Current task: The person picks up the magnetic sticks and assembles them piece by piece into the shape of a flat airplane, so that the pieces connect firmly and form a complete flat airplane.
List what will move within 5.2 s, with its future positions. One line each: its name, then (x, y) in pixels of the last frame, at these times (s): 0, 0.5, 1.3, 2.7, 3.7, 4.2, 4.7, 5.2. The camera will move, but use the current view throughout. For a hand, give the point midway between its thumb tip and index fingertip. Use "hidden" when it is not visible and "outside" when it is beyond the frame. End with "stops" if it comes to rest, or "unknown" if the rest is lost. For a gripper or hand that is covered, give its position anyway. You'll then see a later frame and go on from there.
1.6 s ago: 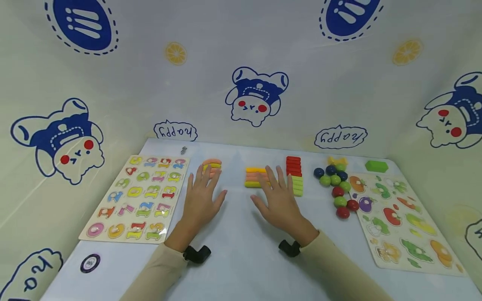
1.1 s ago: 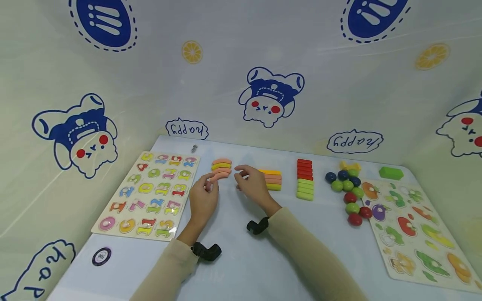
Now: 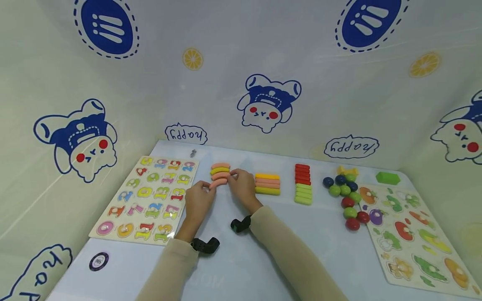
pink curved magnetic stick: (218, 182) (228, 189) (264, 214) (268, 220) (266, 215) (267, 217) (269, 219) (265, 247)
pink curved magnetic stick: (221, 175) (270, 195) (290, 217) (279, 223) (287, 218) (286, 220) (284, 221) (274, 227)
left hand: (211, 187) (221, 193) (258, 222) (272, 219) (268, 215) (271, 217) (272, 218) (278, 225)
right hand: (227, 175) (276, 196) (297, 225) (285, 221) (288, 222) (288, 223) (285, 223) (280, 224)

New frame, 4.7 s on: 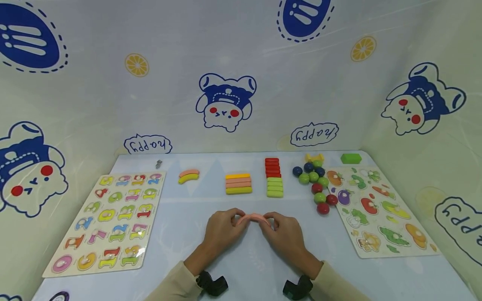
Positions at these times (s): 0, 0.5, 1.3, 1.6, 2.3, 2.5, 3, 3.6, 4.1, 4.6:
pink curved magnetic stick: (243, 219) (242, 249) (238, 240) (236, 237) (235, 239) (234, 239) (234, 241) (235, 245) (235, 240) (233, 245)
pink curved magnetic stick: (258, 218) (249, 226) (237, 216) (234, 213) (234, 214) (233, 214) (235, 214) (239, 218) (235, 213) (236, 216)
short light green magnetic stick: (275, 194) (275, 194) (273, 194) (274, 194) (265, 201) (259, 206) (252, 211) (249, 221) (253, 213) (251, 215)
left hand: (246, 218) (252, 224) (241, 214) (238, 210) (238, 213) (238, 212) (239, 213) stops
right hand: (259, 221) (254, 222) (276, 192) (279, 193) (268, 204) (263, 209) (256, 215) (250, 222) (254, 216) (252, 217)

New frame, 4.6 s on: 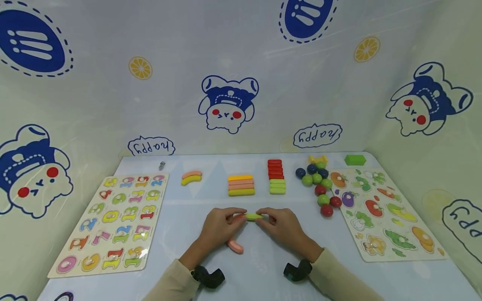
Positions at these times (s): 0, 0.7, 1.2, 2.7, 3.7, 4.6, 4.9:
pink curved magnetic stick: (235, 247) (236, 243) (234, 242) (234, 243) (215, 241) (210, 242) hidden
pink curved magnetic stick: (238, 217) (232, 215) hidden hidden (217, 213) hidden hidden
short light green magnetic stick: (254, 217) (249, 211) (248, 211) (248, 211) (236, 213) (232, 213) (237, 212)
red magnetic ball: (327, 211) (327, 211) (327, 211) (279, 216) (250, 213) (244, 214) (245, 212)
left hand: (244, 217) (241, 214) (240, 214) (240, 214) (226, 215) (232, 213) (247, 214)
right hand: (255, 219) (269, 212) (320, 209) (278, 216) (255, 217) (249, 195) (251, 194)

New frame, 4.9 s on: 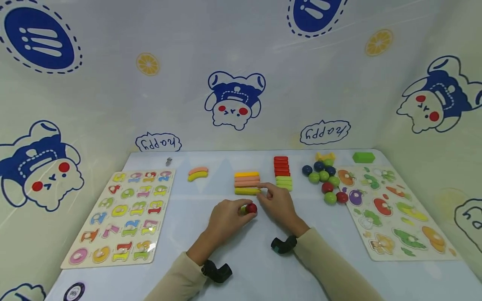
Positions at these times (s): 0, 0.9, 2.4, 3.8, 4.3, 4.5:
short light green magnetic stick: (243, 209) (240, 213) (244, 216) (248, 220) stops
red magnetic ball: (252, 209) (249, 213) (253, 216) (256, 221) stops
short light green magnetic stick: (286, 187) (283, 188) (261, 208) stops
left hand: (253, 211) (249, 215) (254, 220) (258, 225) stops
right hand: (256, 191) (283, 191) (260, 208) (263, 203) (301, 201) (318, 195)

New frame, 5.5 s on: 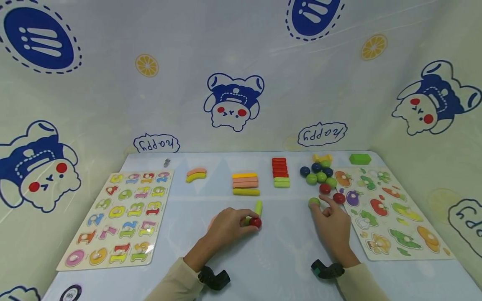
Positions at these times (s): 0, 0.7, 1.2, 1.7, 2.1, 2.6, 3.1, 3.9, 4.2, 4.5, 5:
pink curved magnetic stick: hidden hidden hidden (213, 241) (210, 248) (209, 256) (211, 262) (205, 265) stops
pink curved magnetic stick: (211, 222) (211, 222) (211, 223) (225, 215) (220, 221) (216, 226) (217, 229) (211, 231) stops
short light green magnetic stick: (246, 221) (247, 221) (247, 220) (240, 219) (237, 223) (233, 226) (234, 229) (228, 232) stops
red magnetic ball: (256, 222) (256, 223) (256, 223) (255, 224) (252, 226) (247, 226) (249, 228) (241, 232) stops
short light green magnetic stick: (258, 208) (259, 208) (259, 208) (258, 210) (254, 213) (248, 212) (248, 214) (241, 217) stops
green magnetic ball: (314, 203) (291, 203) (262, 196) (262, 197) (255, 199) (249, 198) (248, 199) (242, 202) stops
yellow curved magnetic stick: (196, 176) (196, 176) (196, 176) (196, 176) (196, 176) (196, 176) (196, 176) (196, 176) (196, 176) (193, 177) (205, 171)
left hand: (257, 226) (258, 226) (257, 225) (231, 214) (226, 222) (220, 226) (221, 231) (215, 233) stops
right hand: (314, 200) (290, 203) (261, 196) (260, 198) (254, 200) (248, 200) (247, 201) (238, 189) (208, 172) (197, 175) (210, 173)

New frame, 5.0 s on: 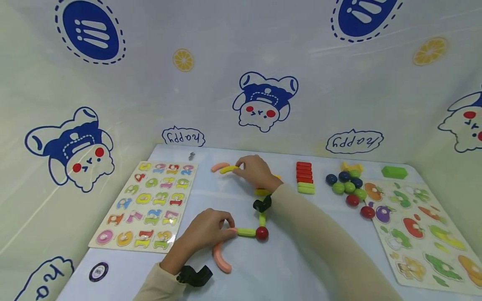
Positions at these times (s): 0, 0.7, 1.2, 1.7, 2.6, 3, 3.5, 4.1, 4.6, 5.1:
pink curved magnetic stick: (221, 262) (228, 271) stops
yellow curved magnetic stick: (229, 169) (280, 197) (276, 199) stops
red magnetic ball: (368, 212) (368, 212) (368, 212) (368, 212) (368, 212) (367, 212) (366, 211) (325, 210) (289, 204) (289, 204)
left hand: (233, 233) (254, 208) (262, 203) (269, 201) stops
right hand: (233, 171) (284, 201) (279, 201) (280, 200) (304, 197) (357, 205) (368, 211) (325, 213) (289, 206) (293, 203)

